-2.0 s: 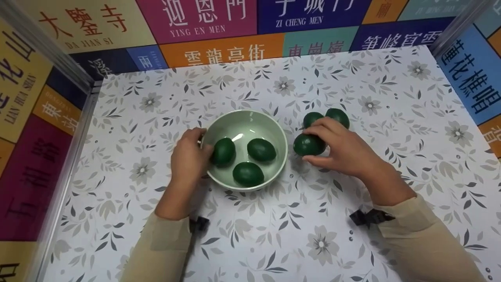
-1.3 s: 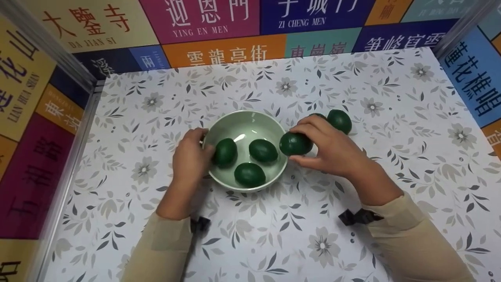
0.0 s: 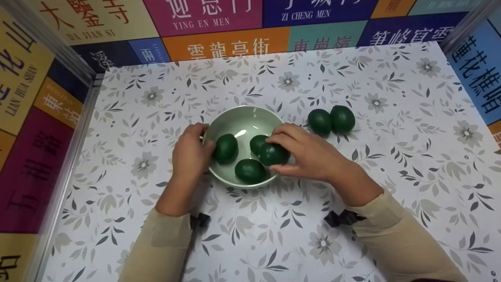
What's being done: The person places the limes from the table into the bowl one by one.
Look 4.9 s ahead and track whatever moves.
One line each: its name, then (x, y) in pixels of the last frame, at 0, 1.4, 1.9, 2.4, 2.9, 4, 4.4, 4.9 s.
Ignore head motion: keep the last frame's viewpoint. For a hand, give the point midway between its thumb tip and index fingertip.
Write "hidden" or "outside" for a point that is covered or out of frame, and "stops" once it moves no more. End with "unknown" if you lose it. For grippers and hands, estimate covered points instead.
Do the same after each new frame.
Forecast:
green lime: (274, 154) (269, 156) (267, 161) (263, 167) stops

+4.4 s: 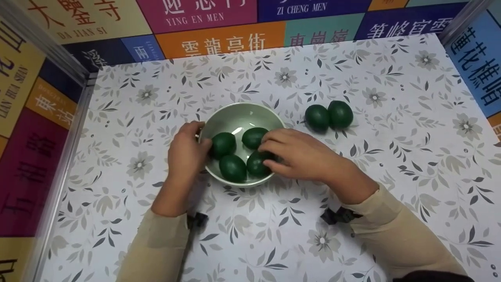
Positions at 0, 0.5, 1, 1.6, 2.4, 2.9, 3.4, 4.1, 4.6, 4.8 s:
right hand: (267, 155) (271, 149) (278, 140) (295, 126) (306, 116) (315, 112) (323, 111) (331, 113) stops

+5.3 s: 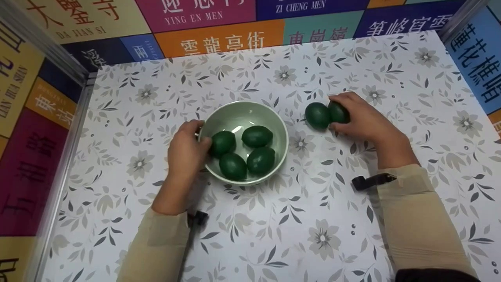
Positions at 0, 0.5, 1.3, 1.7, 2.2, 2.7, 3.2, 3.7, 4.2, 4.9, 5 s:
green lime: (339, 112) (340, 112) (343, 111) (343, 109) (342, 108) (339, 108) (334, 108) (327, 112) (318, 115) (307, 120) (304, 121)
right hand: (335, 109) (335, 108) (339, 106) (339, 105) (339, 104) (335, 104) (329, 104) (322, 107) (314, 111) (303, 116) (301, 118)

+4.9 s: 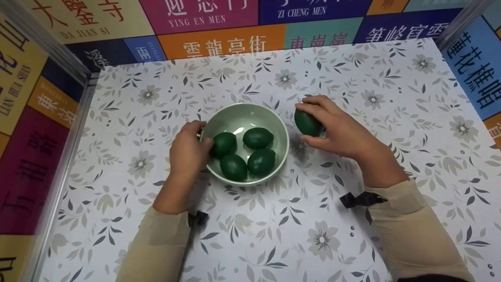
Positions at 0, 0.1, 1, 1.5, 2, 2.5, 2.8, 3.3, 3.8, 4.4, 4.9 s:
green lime: (308, 121) (306, 122) (289, 129) (273, 134) (269, 139) (268, 141) (267, 140) (267, 140) (263, 140) stops
right hand: (304, 119) (302, 120) (285, 128) (270, 132) (268, 139) (266, 142) (266, 141) (266, 140) (269, 142) stops

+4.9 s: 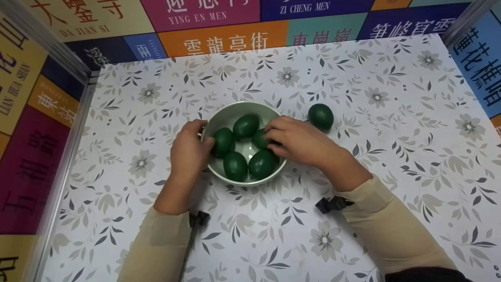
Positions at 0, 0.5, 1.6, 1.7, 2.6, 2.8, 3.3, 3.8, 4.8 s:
right hand: (272, 140) (274, 140) (278, 132) (279, 131) (289, 122) (291, 120) (297, 114) (304, 112) (311, 112)

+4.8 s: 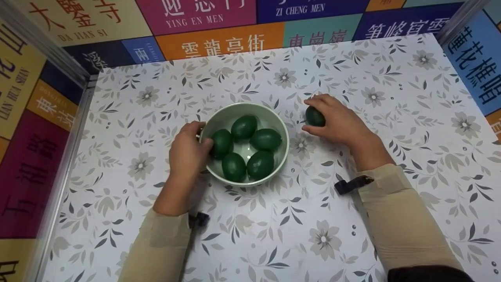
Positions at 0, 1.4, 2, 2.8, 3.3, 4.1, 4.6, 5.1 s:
green lime: (316, 116) (316, 116) (316, 116) (315, 116) (313, 114) (301, 117) (288, 125) (264, 133)
right hand: (308, 112) (311, 112) (311, 112) (310, 110) (307, 109) (294, 112) (282, 120) (260, 131)

